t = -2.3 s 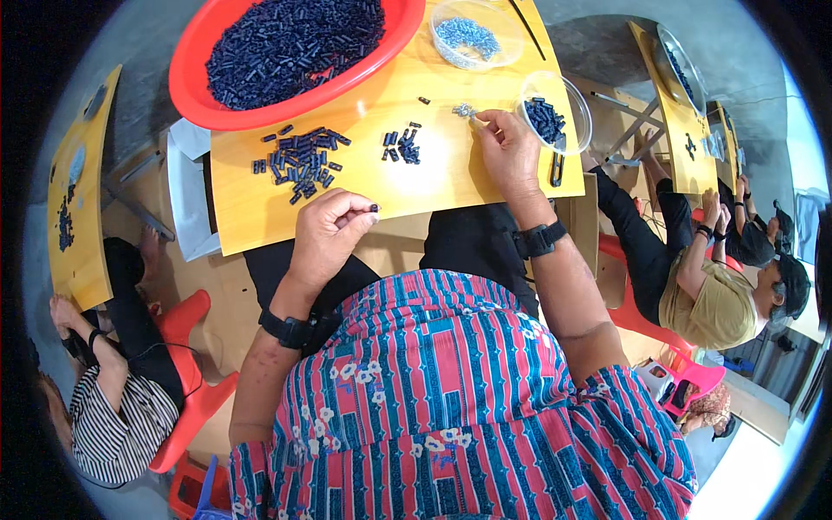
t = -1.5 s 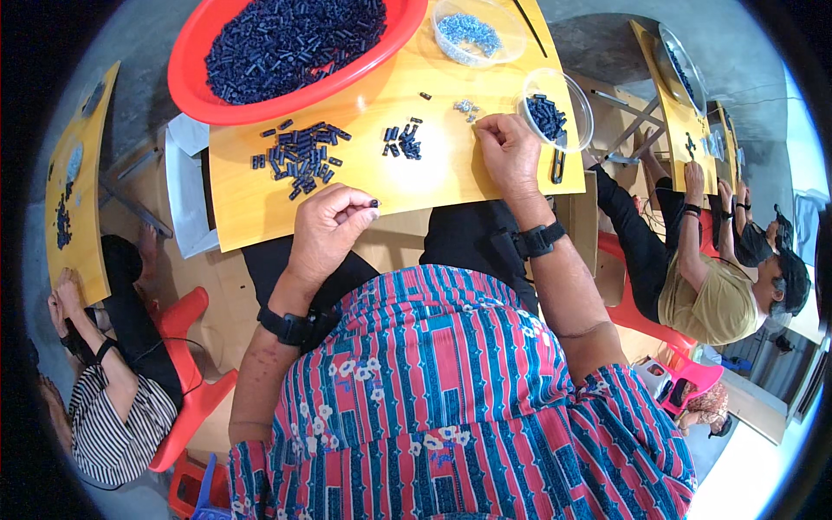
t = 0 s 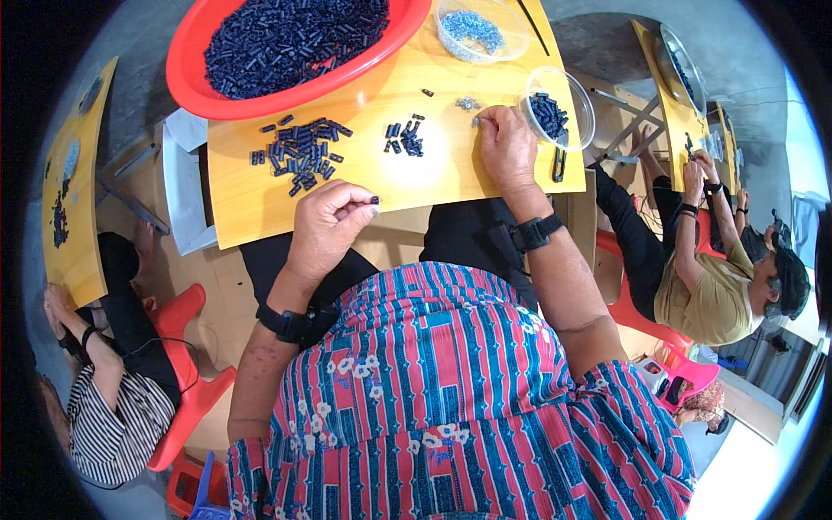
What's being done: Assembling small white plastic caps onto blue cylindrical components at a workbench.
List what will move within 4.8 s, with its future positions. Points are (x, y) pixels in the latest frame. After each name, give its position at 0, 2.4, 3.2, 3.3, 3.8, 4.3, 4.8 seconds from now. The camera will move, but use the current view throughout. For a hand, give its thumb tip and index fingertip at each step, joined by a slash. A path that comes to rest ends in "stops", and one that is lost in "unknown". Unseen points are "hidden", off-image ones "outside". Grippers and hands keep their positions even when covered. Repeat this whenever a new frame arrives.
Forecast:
right hand: (486, 121)/(484, 121) (474, 132)/(471, 125) (469, 124)/(465, 115) (464, 130)/(462, 121) (481, 129)/(478, 116) (457, 146)/(457, 134) (453, 157)/(449, 153)

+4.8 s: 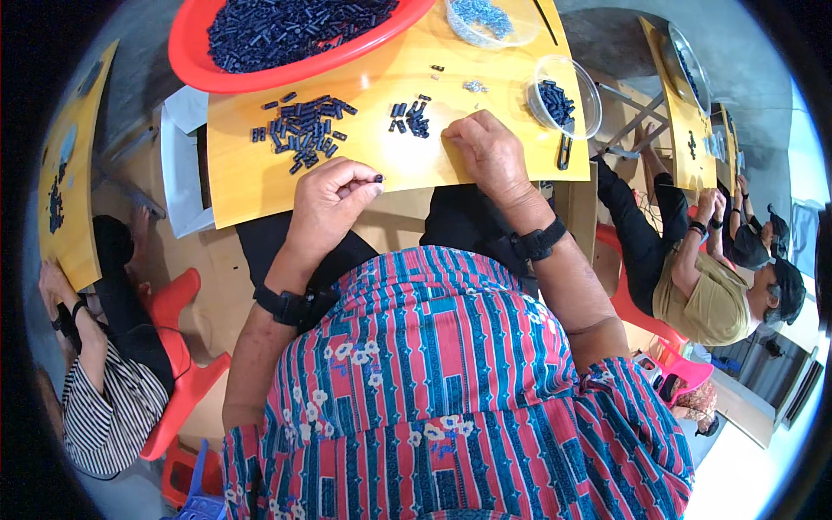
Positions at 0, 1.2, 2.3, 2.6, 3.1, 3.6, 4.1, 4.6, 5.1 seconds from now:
right hand: (458, 139)/(455, 134) (442, 127)/(438, 117) (393, 170)/(373, 168) (397, 166)/(386, 154) (397, 170)/(388, 159) (396, 170)/(390, 161) (406, 170)/(387, 165) (408, 182)/(380, 169) (422, 136)/(411, 128)

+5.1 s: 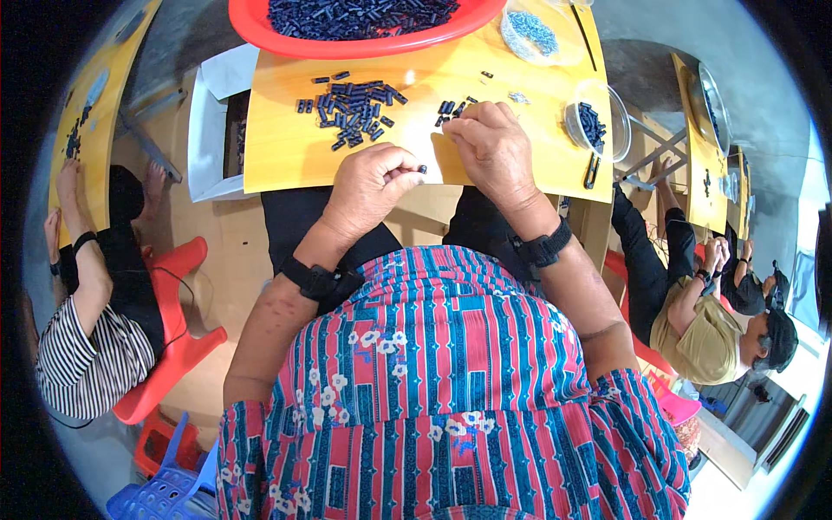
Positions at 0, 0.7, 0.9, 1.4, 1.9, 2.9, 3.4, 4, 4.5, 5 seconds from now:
dark blue cylindrical component: (421, 169) (428, 173) (428, 172) (419, 154) (420, 157) (396, 139) (399, 140) (415, 150) (419, 157) (421, 157)
small dark blue plastic clip: hidden hidden hidden (435, 154) (431, 163) (412, 149) (421, 145) (432, 141) (428, 150) (426, 151)
left hand: (416, 177)/(411, 173) (421, 180)/(417, 176) (422, 180)/(418, 177) (419, 165)/(413, 162) (418, 167)/(410, 163) (401, 146)/(400, 144) (401, 149)/(402, 144) (414, 160)/(409, 156) (420, 168)/(412, 162) (421, 167)/(413, 162)
right hand: (461, 139)/(452, 129) (449, 136)/(449, 129) (448, 136)/(449, 130) (451, 159)/(433, 135) (443, 164)/(424, 147) (440, 148)/(430, 141) (421, 160)/(422, 151) (439, 142)/(434, 131) (435, 144)/(430, 129) (432, 146)/(433, 131)

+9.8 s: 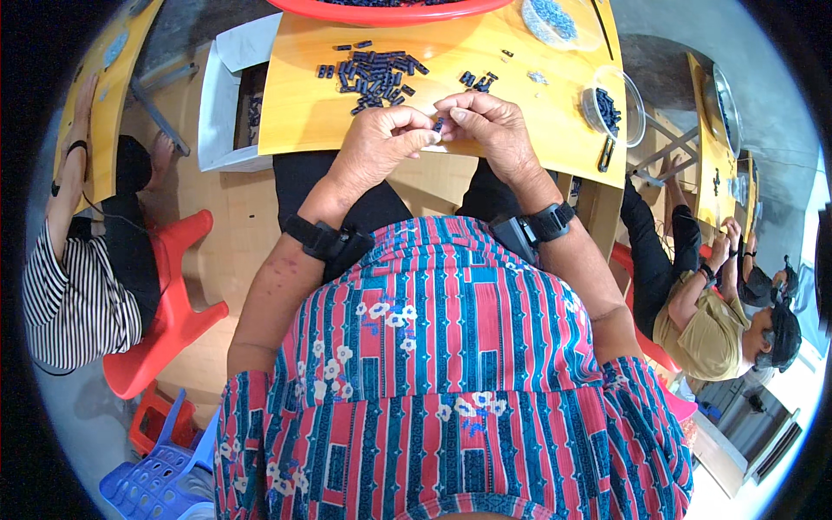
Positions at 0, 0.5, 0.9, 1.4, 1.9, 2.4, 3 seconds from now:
dark blue cylindrical component: (437, 127) (439, 133) hidden hidden hidden (436, 136) (489, 111)
small dark blue plastic clip: (439, 122) hidden hidden hidden hidden (439, 135) (490, 108)
left hand: (434, 135)/(433, 135) (437, 143)/(433, 137) (433, 147)/(435, 138) (433, 152)/(433, 143) (435, 169)/(435, 162) (432, 145)/(428, 144) (385, 104)/(390, 93)
right hand: (451, 112)/(439, 109) (444, 124)/(440, 125) (442, 139)/(442, 137) (440, 147)/(447, 147) (443, 165)/(455, 164) (446, 154)/(432, 131) (497, 125)/(499, 103)

